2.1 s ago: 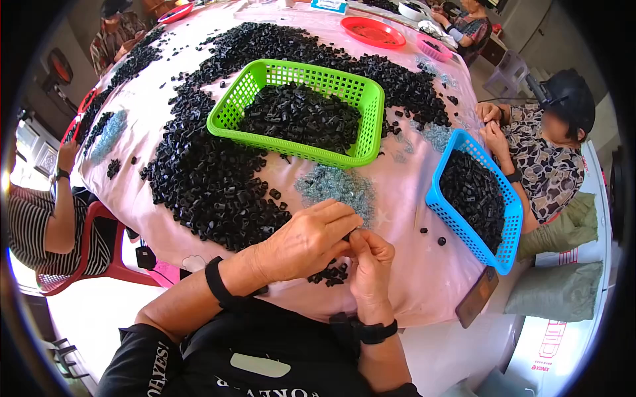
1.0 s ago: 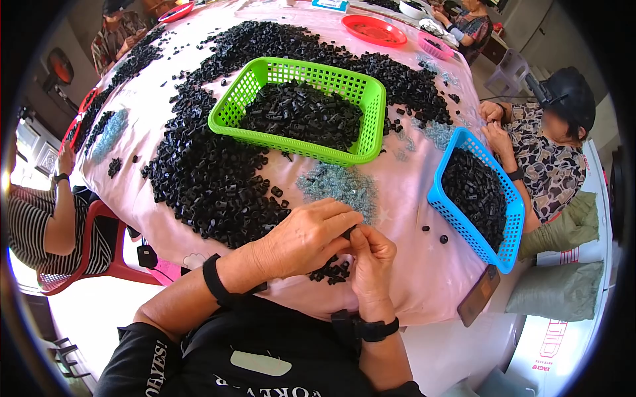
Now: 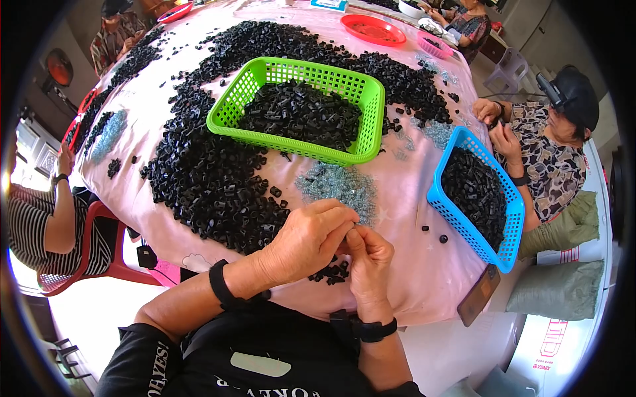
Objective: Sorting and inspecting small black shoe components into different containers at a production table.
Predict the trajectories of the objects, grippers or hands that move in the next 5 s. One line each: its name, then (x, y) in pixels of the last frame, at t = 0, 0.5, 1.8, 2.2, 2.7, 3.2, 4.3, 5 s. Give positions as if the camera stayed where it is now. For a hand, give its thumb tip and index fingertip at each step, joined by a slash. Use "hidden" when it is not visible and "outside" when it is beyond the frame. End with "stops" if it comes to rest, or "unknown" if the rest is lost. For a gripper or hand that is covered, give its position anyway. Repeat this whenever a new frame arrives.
left hand: (346, 225)/(352, 219) (350, 245)/(363, 217) (342, 218)/(348, 211) (343, 224)/(349, 214) (347, 242)/(359, 213) (344, 241)/(355, 213) (293, 144)/(301, 116) (287, 200)/(294, 191)
right hand: (349, 230)/(339, 231) (356, 229)/(346, 232) (350, 231)/(344, 223) (349, 230)/(343, 224) (355, 230)/(348, 225) (354, 227)/(344, 223) (363, 222)/(348, 220) (354, 224)/(346, 219)

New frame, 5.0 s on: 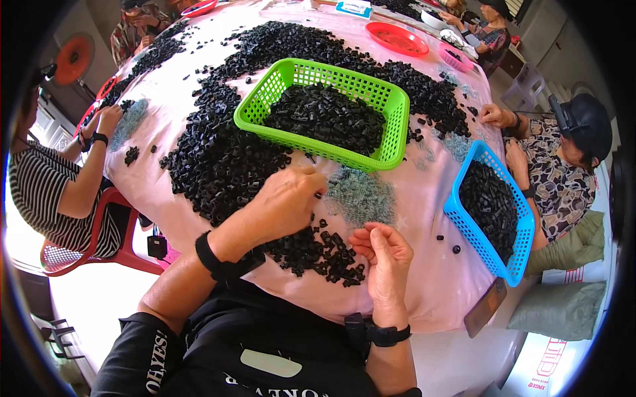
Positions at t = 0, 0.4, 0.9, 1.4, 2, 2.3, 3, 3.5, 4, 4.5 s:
small black plastic cap: (319, 196) (366, 230) (366, 229) (367, 229) (373, 232) (372, 232) (372, 233) (366, 229) hidden hidden
left hand: (309, 201)/(317, 193) (352, 222)/(356, 218) (328, 212)/(328, 208) (346, 209)/(349, 207) (357, 237)/(367, 225) (362, 229)/(368, 224) (357, 216)/(362, 214) (360, 221)/(367, 218) (353, 235)/(371, 227) (353, 236)/(379, 224)
right hand: (374, 229)/(366, 224) (366, 232)/(366, 223) (367, 230)/(366, 225) (367, 230)/(363, 221) (366, 232)/(378, 223) (364, 232)/(376, 222) (362, 233)/(370, 225) (359, 233)/(371, 217) (354, 234)/(367, 213) (363, 233)/(370, 220)

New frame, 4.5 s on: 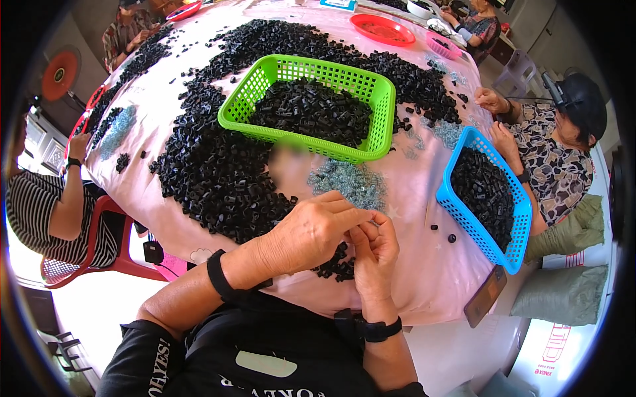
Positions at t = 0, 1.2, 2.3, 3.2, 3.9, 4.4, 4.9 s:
left hand: (342, 230)/(368, 216) (350, 238)/(368, 222) (272, 176)/(271, 174) (351, 218)/(361, 211) (353, 230)/(376, 210) (348, 236)/(367, 212) (348, 236)/(362, 210)
right hand: (354, 226)/(360, 212) (353, 227)/(361, 216) (354, 226)/(356, 213) (349, 227)/(358, 210) (356, 226)/(362, 208) (358, 226)/(370, 201) (357, 225)/(366, 204)

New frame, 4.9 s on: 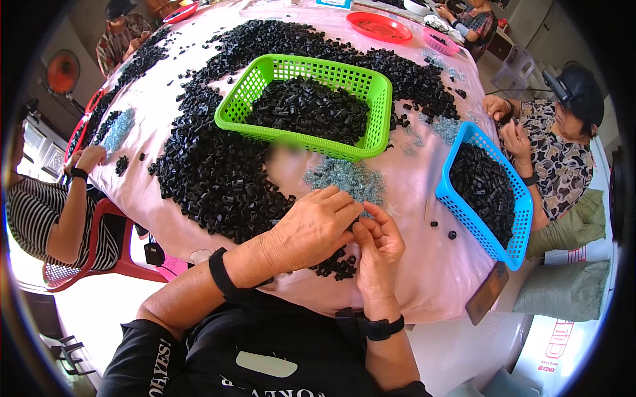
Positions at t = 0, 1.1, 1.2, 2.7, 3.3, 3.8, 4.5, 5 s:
small black plastic cap: hidden hidden hidden hidden hidden (346, 220) (370, 218) (363, 218)
left hand: (346, 234)/(360, 208) (345, 237)/(354, 216) (345, 238)/(353, 218) (307, 220)/(311, 218) (320, 234)/(320, 227) (335, 223)/(336, 215) (331, 224)/(338, 215) (333, 215)/(336, 210)
right hand: (355, 223)/(365, 201) (356, 224)/(362, 209) (355, 225)/(362, 209) (379, 221)/(375, 208) (372, 220)/(369, 208) (354, 223)/(352, 213) (372, 219)/(371, 206) (360, 221)/(365, 209)

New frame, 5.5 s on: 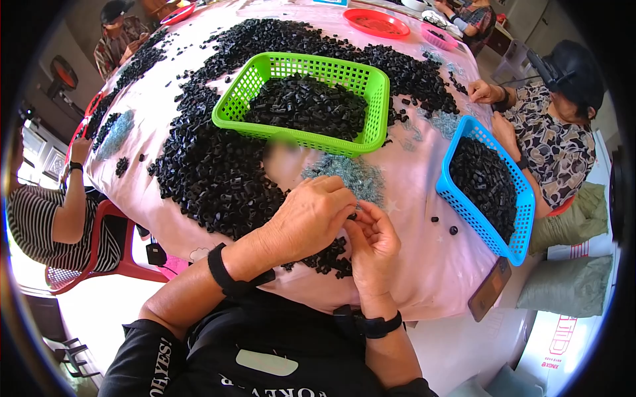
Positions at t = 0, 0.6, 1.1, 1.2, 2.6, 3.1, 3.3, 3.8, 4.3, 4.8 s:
left hand: (346, 208)/(348, 205) (339, 221)/(347, 213) (334, 218)/(346, 206) (319, 201)/(328, 193) (349, 210)/(359, 206) (348, 232)/(366, 210) (346, 236)/(361, 212) (345, 233)/(358, 207) stops
right hand: (346, 222)/(358, 201) (345, 222)/(358, 202) (347, 221)/(357, 204) (349, 221)/(358, 204) (353, 219)/(359, 205) (358, 218)/(371, 196) (358, 217)/(371, 196) (356, 218)/(365, 201) stops

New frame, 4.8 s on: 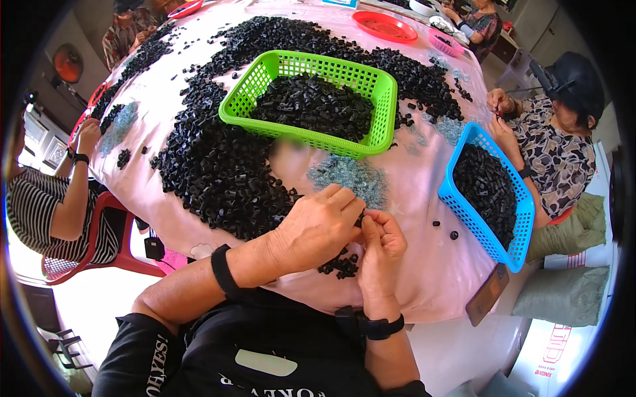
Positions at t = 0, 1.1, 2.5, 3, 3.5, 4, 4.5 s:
left hand: (351, 231)/(358, 209) (337, 160)/(349, 131) (354, 209)/(359, 206) (341, 219)/(338, 215) (350, 208)/(351, 204) (348, 200)/(351, 196) (345, 220)/(362, 209)
right hand: (365, 219)/(366, 205) (380, 215)/(363, 214) (356, 220)/(358, 211) (372, 216)/(373, 206) (353, 221)/(358, 210) (352, 221)/(353, 210) (350, 220)/(351, 211)

